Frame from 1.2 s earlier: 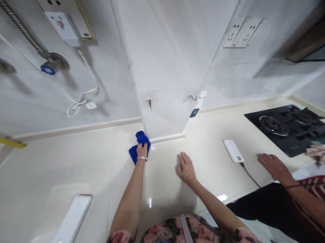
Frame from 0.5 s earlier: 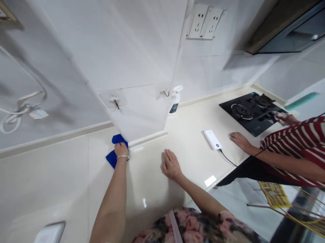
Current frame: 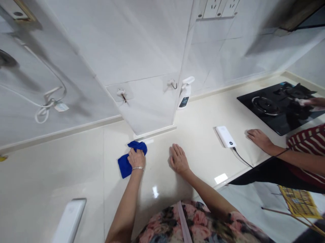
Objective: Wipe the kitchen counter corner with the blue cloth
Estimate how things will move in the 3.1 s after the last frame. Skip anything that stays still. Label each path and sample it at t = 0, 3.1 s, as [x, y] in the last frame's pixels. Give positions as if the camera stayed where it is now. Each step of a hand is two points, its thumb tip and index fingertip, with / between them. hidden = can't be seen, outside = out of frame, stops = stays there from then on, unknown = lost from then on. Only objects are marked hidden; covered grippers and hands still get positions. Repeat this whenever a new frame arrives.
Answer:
blue cloth: [132, 158] [137, 146]
left hand: [140, 151]/[139, 151] [131, 139]/[132, 137]

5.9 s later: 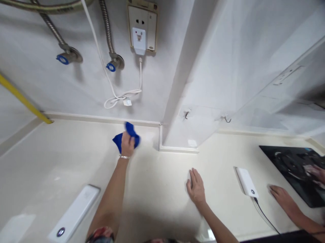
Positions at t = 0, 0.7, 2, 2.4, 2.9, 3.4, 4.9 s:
blue cloth: [127, 138] [137, 141] [152, 158] [153, 155] [154, 141] [154, 145] [154, 163]
left hand: [129, 139]/[136, 140] [152, 142]/[139, 136] [154, 159]/[157, 158] [155, 152]/[157, 145] [157, 138]/[158, 134] [156, 143]/[158, 138] [153, 158]/[156, 154]

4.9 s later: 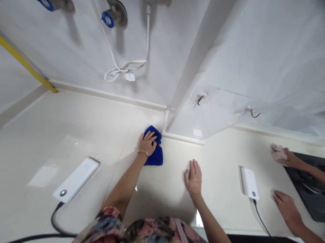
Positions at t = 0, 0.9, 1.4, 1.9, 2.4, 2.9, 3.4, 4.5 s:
blue cloth: [153, 146] [158, 124] [156, 128] [156, 150] [161, 161] [166, 160] [177, 161] [182, 147]
left hand: [154, 141]/[157, 137] [161, 120]/[162, 116] [159, 126]/[160, 120] [159, 146]/[158, 137] [164, 159]/[162, 147] [172, 162]/[168, 150] [179, 167]/[179, 156] [190, 153]/[183, 141]
right hand: [188, 170]/[191, 161] [188, 170]/[191, 160] [188, 169]/[191, 160] [188, 169]/[191, 160] [187, 172]/[189, 161] [176, 183]/[174, 173] [195, 168]/[193, 162] [208, 182]/[211, 171]

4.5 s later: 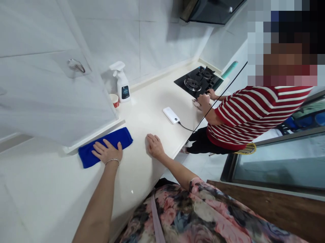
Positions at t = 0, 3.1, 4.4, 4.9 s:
blue cloth: [106, 146] [48, 162] [63, 174] [54, 156]
left hand: [118, 143]/[103, 140] [51, 154]/[40, 149] [71, 166]/[66, 158] [59, 151]/[59, 143]

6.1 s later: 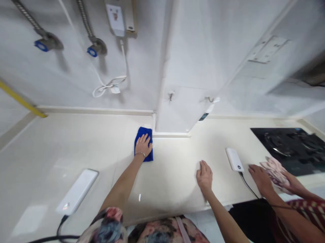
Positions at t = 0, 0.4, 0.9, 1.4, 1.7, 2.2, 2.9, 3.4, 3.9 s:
blue cloth: [144, 144] [145, 149] [145, 151] [144, 146] [153, 139] [153, 136] [149, 126] [148, 139] [156, 150]
left hand: [150, 144]/[151, 137] [153, 149]/[150, 141] [149, 150]/[151, 143] [139, 137]/[136, 134] [151, 133]/[152, 129] [151, 130]/[154, 125] [149, 123]/[152, 118] [149, 133]/[151, 128] [160, 148]/[164, 143]

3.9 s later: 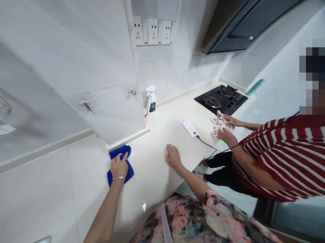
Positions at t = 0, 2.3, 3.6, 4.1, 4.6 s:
blue cloth: [120, 165] hidden [101, 172] [92, 182] [90, 177]

